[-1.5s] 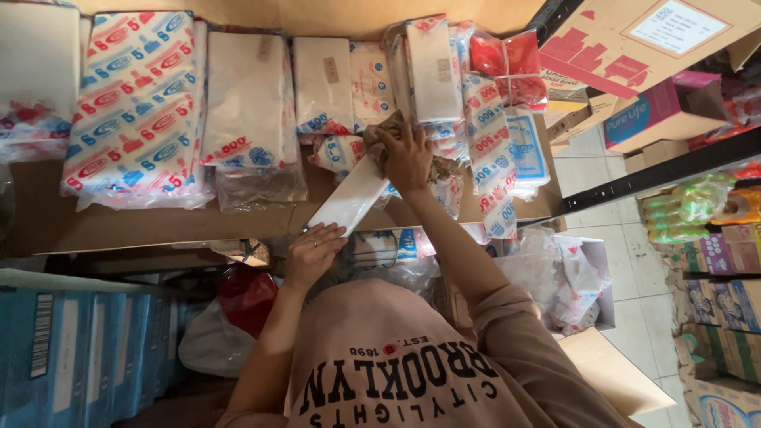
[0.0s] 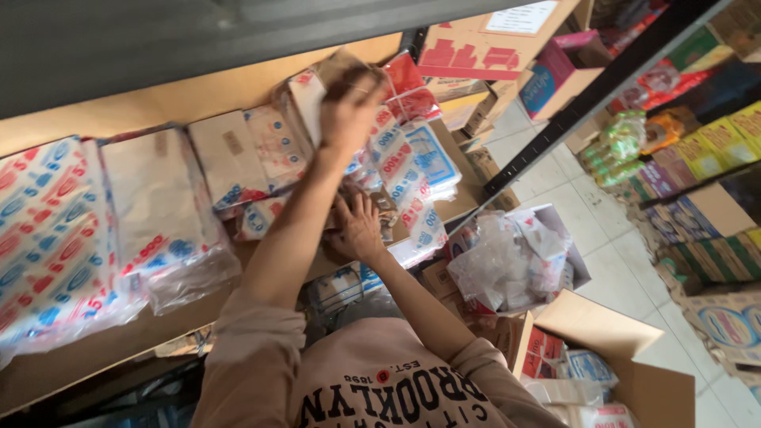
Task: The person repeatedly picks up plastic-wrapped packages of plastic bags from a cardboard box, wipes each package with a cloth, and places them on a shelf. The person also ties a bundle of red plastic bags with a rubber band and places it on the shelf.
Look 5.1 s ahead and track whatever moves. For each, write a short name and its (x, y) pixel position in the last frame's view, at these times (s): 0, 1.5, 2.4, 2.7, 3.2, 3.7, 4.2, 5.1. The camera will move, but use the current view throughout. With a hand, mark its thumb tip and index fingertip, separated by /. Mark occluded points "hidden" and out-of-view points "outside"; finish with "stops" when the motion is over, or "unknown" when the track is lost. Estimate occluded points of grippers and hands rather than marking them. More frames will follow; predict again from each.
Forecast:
thin white pack of plastic bags: (337, 86) (356, 95) (395, 131) stops
narrow red and blue printed pack of plastic bags: (402, 172) (337, 97) (374, 129) stops
empty clear plastic wrapper: (482, 267) (482, 267) (482, 267) (482, 267) (482, 267) (504, 294) (483, 315) (468, 314)
left hand: (375, 96)/(383, 83) (381, 134)/(379, 122) (457, 202)/(456, 194) (504, 270)/(503, 260) (524, 333)/(518, 324) (505, 347)/(498, 342) (499, 339)/(490, 332) (502, 337)/(494, 329)
right hand: (332, 234)/(335, 192) (359, 155)/(360, 144) (459, 231)/(458, 219) (499, 284)/(500, 272) (562, 328)/(558, 318) (500, 299)/(511, 282) (486, 327)/(476, 312) (477, 280)/(481, 272)

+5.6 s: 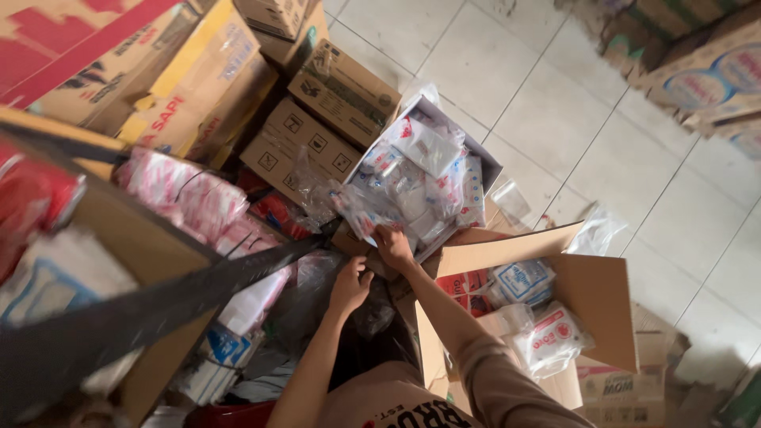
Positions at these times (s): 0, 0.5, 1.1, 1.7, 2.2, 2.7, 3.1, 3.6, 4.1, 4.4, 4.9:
thick wrapped pack of plastic bags with red and blue print: (363, 216) (349, 299) outside outside outside outside outside outside outside outside outside
left hand: (371, 275)/(362, 259) (363, 293)/(328, 224) (283, 379)/(226, 325) outside outside outside outside outside outside outside outside
right hand: (373, 233)/(377, 235) (390, 268)/(387, 269) (325, 387)/(301, 305) (43, 413)/outside outside outside outside outside outside outside outside

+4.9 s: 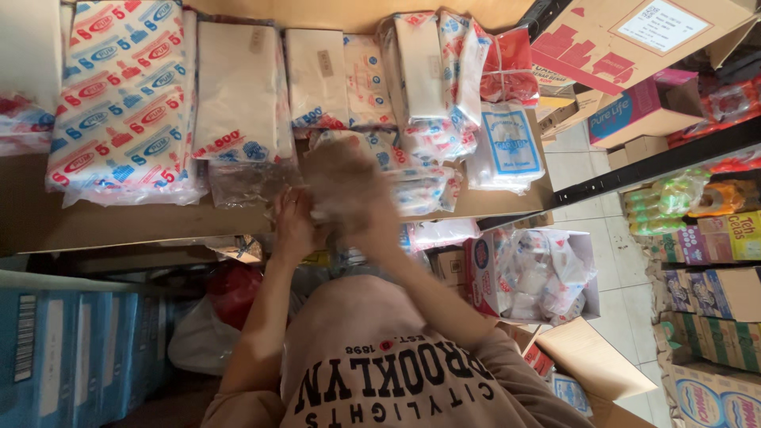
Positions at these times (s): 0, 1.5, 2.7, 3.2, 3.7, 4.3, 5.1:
brown wiping cloth: (340, 175) (440, 181) (459, 181) (378, 183) (465, 180) (358, 188) (459, 175)
thick wrapped pack of plastic bags with red and blue print: (386, 194) (375, 198) (391, 197) (418, 192) (395, 201) (415, 193) (391, 203)
left hand: (332, 221)/(316, 191) (329, 221)/(317, 193) (374, 226)/(335, 172) (358, 223)/(337, 189) (370, 230)/(343, 190) (347, 219)/(333, 191) (366, 230)/(337, 188)
right hand: (348, 212)/(362, 182) (437, 189)/(439, 168) (465, 186)/(489, 165) (371, 222)/(368, 196) (457, 193)/(457, 173) (342, 220)/(349, 205) (438, 174)/(451, 164)

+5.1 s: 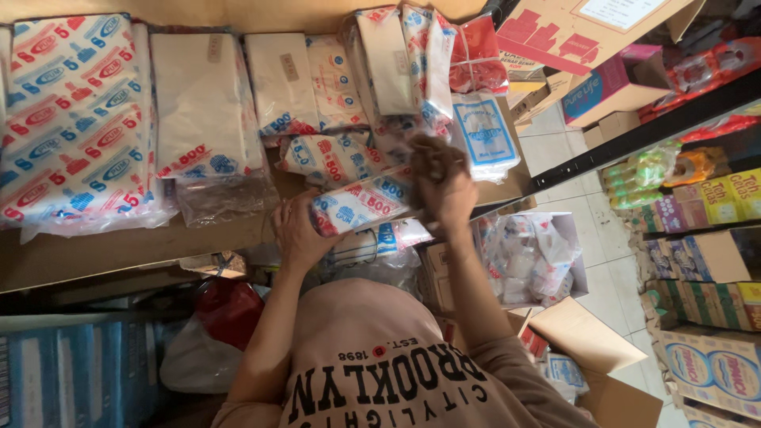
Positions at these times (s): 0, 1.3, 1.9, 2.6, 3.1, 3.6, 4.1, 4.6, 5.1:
brown wiping cloth: (434, 169) (441, 175) (491, 189) (483, 179) (349, 201) (443, 159) (368, 185) (423, 163) (411, 166)
thick wrapped pack of plastic bags with red and blue print: (371, 202) (371, 198) (390, 185) (386, 180) (406, 186) (387, 198) (410, 186) (378, 204) (372, 205)
left hand: (348, 232)/(314, 192) (349, 229)/(306, 195) (376, 211)/(376, 157) (365, 215)/(342, 168) (348, 231)/(335, 201) (357, 234)/(339, 206) (353, 232)/(336, 208) (356, 236)/(339, 207) (362, 232)/(339, 207)
right hand: (414, 169)/(427, 156) (428, 167)/(443, 154) (497, 190)/(500, 184) (489, 179)/(491, 174) (354, 221)/(355, 197) (431, 159)/(436, 149) (361, 208)/(363, 190) (403, 177)/(414, 165) (390, 182)/(401, 171)

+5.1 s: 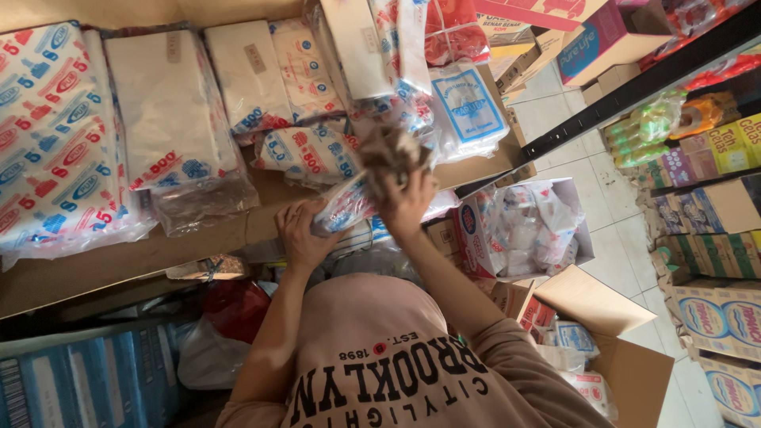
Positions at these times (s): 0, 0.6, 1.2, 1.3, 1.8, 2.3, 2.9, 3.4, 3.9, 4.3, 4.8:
brown wiping cloth: (391, 157) (345, 180) (396, 155) (366, 167) (334, 194) (410, 154) (345, 181) (423, 123) (330, 194) (404, 137) (416, 147)
thick wrapped pack of plastic bags with red and blue print: (357, 200) (392, 177) (355, 203) (346, 205) (388, 186) (361, 200) (395, 176) (373, 183) (395, 175) (368, 186) (367, 184)
left hand: (349, 229)/(322, 206) (344, 230)/(319, 206) (344, 233)/(321, 208) (342, 231)/(320, 208) (339, 235)/(316, 211) (341, 230)/(314, 209) (356, 220)/(313, 204) (356, 212)/(321, 203) (353, 211)/(319, 204) (352, 208)/(316, 201) (363, 212)/(320, 192)
right hand: (372, 175)/(382, 163) (341, 208)/(342, 192) (380, 171)/(387, 160) (355, 195)/(358, 180) (333, 220)/(334, 205) (397, 175)/(398, 157) (349, 213)/(338, 196) (414, 151)/(418, 136) (343, 219)/(332, 204) (407, 171)/(399, 150) (411, 168)/(413, 153)

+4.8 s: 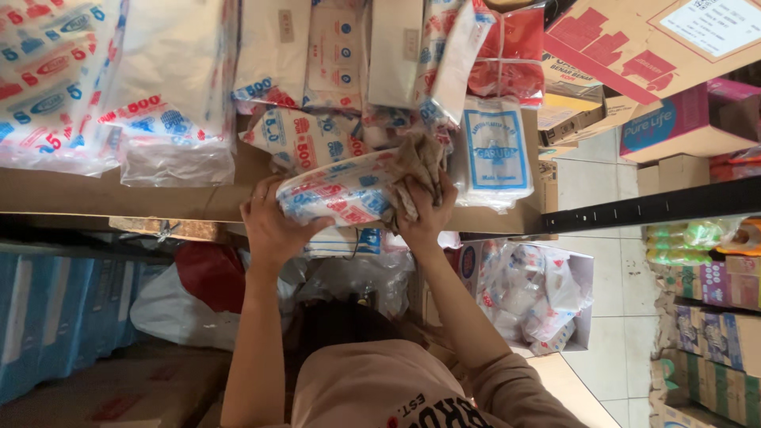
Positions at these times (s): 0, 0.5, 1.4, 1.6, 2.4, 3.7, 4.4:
brown wiping cloth: (416, 170) (433, 180) (441, 193) (435, 185) (410, 187) (412, 187) (417, 179)
thick wrapped pack of plastic bags with red and blue print: (345, 193) (371, 172) (451, 33) (462, 36) (475, 54) stops
left hand: (331, 221)/(288, 183) (343, 201)/(297, 174) (427, 97)/(440, 67) (425, 106)/(447, 73) (405, 175)/(396, 163) (413, 173)/(400, 159) (422, 166)/(402, 149)
right hand: (403, 192)/(410, 176) (439, 193)/(464, 178) (425, 202)/(444, 182) (420, 198)/(439, 175) (407, 191)/(420, 168) (410, 194)/(430, 162) (417, 189)/(438, 150)

